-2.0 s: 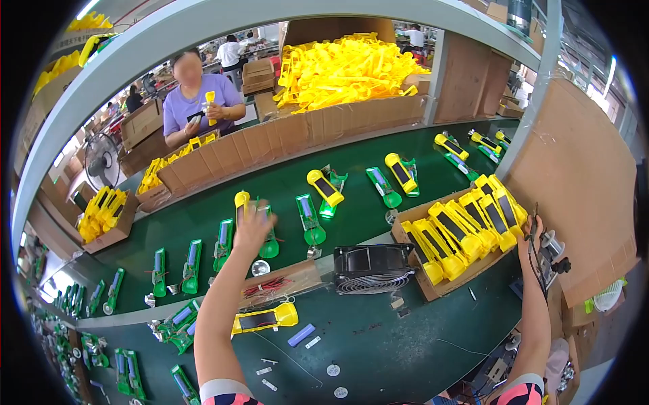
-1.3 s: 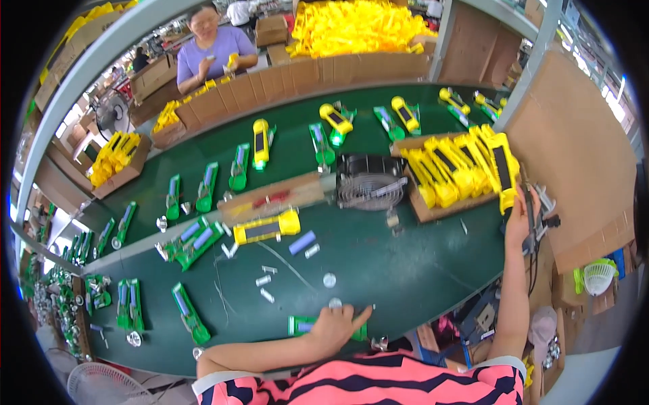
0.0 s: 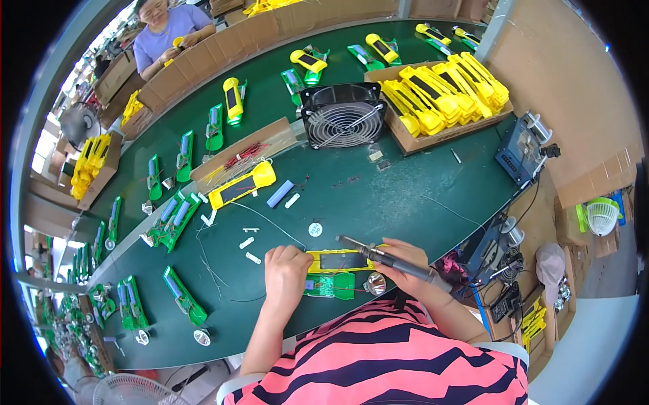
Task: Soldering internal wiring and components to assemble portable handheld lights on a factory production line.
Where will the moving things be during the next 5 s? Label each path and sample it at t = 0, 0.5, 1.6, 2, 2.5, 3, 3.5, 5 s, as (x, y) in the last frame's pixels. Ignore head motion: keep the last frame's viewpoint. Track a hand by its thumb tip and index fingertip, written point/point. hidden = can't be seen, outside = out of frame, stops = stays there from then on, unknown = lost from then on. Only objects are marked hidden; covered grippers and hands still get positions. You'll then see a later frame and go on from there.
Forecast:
soldering iron: (390, 260) (383, 245) (395, 249) (395, 251) (389, 243) (402, 249) (392, 245) (374, 244)
green flashlight housing with battery: (319, 287) (319, 287) (319, 287) (319, 287) (319, 287) (319, 287) (319, 287) (335, 266)
yellow flashlight cover with solar panel: (342, 260) (338, 260) (347, 260) (346, 261) (341, 253) (325, 261) (325, 261) (331, 242)
left hand: (307, 261)/(307, 261) (313, 263)/(313, 262) (308, 262)/(310, 262) (318, 253)/(317, 246) (345, 276)/(345, 274) (331, 263)/(332, 262) (332, 265)/(333, 262) (337, 276)/(336, 271)
right hand: (374, 266)/(380, 254) (368, 251)/(366, 247) (382, 275)/(386, 246) (383, 274)/(390, 244) (379, 265)/(378, 236) (393, 255)/(392, 247) (382, 252)/(381, 246) (368, 274)/(365, 234)

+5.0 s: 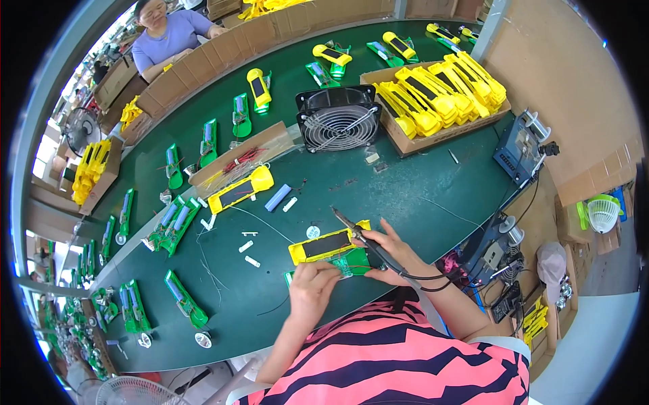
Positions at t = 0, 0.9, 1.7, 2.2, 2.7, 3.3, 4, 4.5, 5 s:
soldering iron: (371, 245) (400, 276) (405, 276) (404, 278) (405, 276) (405, 274) (412, 265) (444, 251) (473, 214)
green flashlight housing with battery: (333, 267) (330, 268) (330, 268) (330, 268) (327, 269) (328, 268) (330, 268) (330, 267) (333, 253)
left hand: (334, 278)/(334, 273) (332, 279)/(329, 277) (330, 277)/(328, 275) (286, 295)/(278, 302) (330, 285)/(335, 273) (332, 288)/(337, 274) (333, 288)/(337, 275) (293, 253)/(292, 237) (305, 273)/(288, 260)
right hand: (366, 275)/(362, 235) (386, 279)/(391, 268) (394, 278)/(397, 268) (388, 283)/(391, 273) (395, 276)/(395, 272) (390, 276)/(390, 273) (399, 266)/(401, 259) (430, 250)/(435, 235) (461, 214)/(468, 201)

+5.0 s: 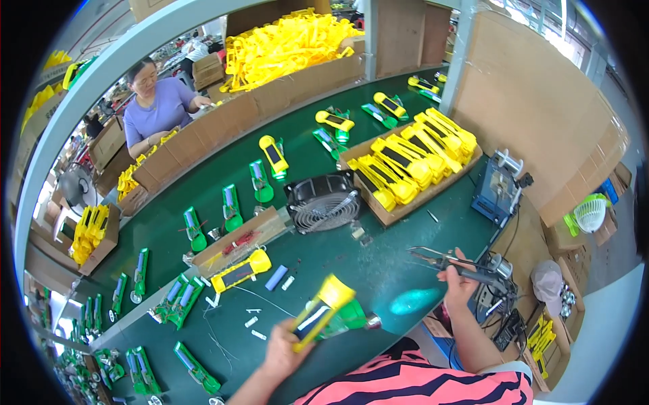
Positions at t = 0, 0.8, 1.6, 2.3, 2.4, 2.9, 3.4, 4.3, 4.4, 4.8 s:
soldering iron: (458, 267) (471, 173) (486, 167) (383, 314) (383, 314) (375, 327) (383, 325) (371, 315) stops
green flashlight housing with battery: (333, 322) (229, 194) stops
yellow flashlight cover with solar panel: (317, 315) (219, 193) stops
green flashlight housing with battery: (231, 207) (240, 207) (330, 345) (331, 347) (335, 348) (333, 357) stops
yellow flashlight cover with solar panel: hidden (439, 149) (456, 149) (351, 304) (352, 305) (343, 330) stops
left hand: (309, 341)/(293, 331) (237, 214)/(244, 208) (335, 360)/(320, 333) (339, 343)/(339, 339) (335, 343)/(335, 339) (334, 357)/(293, 321) (357, 363)/(368, 352) (315, 341)/(315, 341) stops
right hand: (447, 269)/(453, 256) (456, 178)/(474, 154) (479, 167)/(484, 150) (382, 319)/(378, 308) (383, 321)/(378, 309) (380, 335)/(369, 323) (379, 331)/(377, 320) (361, 324)/(358, 318) stops

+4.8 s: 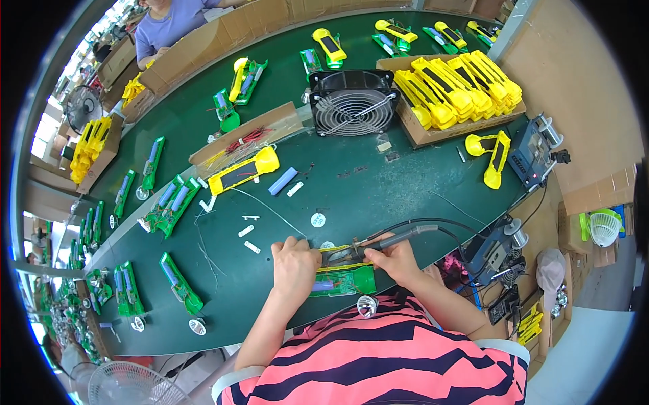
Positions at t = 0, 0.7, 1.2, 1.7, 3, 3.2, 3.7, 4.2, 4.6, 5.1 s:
soldering iron: (377, 244) (402, 259) (398, 248) (398, 248) (406, 250) (402, 242) (397, 244) (406, 267) (364, 262) (370, 238)
green flashlight housing with battery: (338, 282) (338, 282) (338, 282) (338, 282) (338, 282) (338, 282) (338, 282) (338, 282) (338, 282) (342, 269)
yellow flashlight cover with solar panel: (341, 257) (346, 256) (345, 256) (344, 256) (326, 261) (326, 261) (326, 261) (325, 261) (326, 261) (329, 240)
left hand: (313, 262)/(314, 264) (312, 262)/(313, 263) (312, 261)/(313, 263) (309, 264)/(311, 261) (335, 265)/(337, 263) (335, 266)/(336, 263) (334, 264)/(335, 263) (333, 264)/(335, 262) (335, 264)/(335, 263) (330, 264)/(324, 264)
right hand: (364, 252)/(363, 244) (387, 265)/(389, 249) (387, 268)/(389, 238) (386, 266)/(385, 238) (388, 260)/(388, 247) (396, 247)/(394, 242) (387, 250)/(385, 243) (388, 274)/(391, 254) (355, 278)/(356, 248) (362, 249)/(363, 225)

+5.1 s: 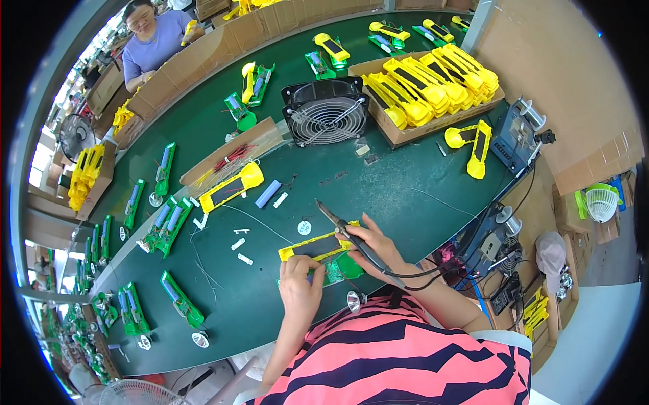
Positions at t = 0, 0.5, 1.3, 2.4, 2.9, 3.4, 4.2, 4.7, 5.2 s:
soldering iron: (357, 241) (390, 262) (398, 269) (406, 267) (404, 267) (399, 270) (407, 265) stops
left hand: (321, 269)/(315, 269) (328, 277)/(326, 274) (329, 274)/(325, 274) (306, 308)/(316, 292) (333, 275)/(333, 270) (329, 275)/(327, 273) (328, 272)/(326, 271) (328, 272)/(325, 270) (320, 302)/(312, 289)
right hand: (351, 252)/(348, 229) (374, 263)/(377, 256) (383, 271)/(386, 263) (390, 270)/(393, 261) (390, 270)/(392, 260) (386, 272)/(387, 263) (391, 268)/(394, 259) stops

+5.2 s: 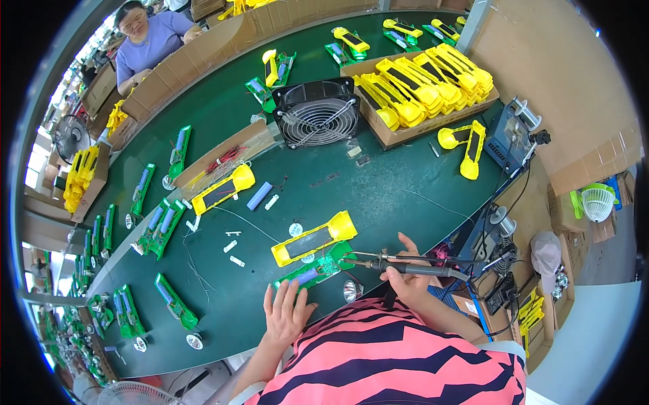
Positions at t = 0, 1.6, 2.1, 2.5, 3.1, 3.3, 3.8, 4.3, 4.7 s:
left hand: (313, 303)/(304, 290) (320, 274)/(318, 273) (321, 274)/(318, 272) (311, 302)/(302, 289) (322, 290)/(317, 276) (300, 310)/(301, 301) (323, 284)/(326, 275) stops

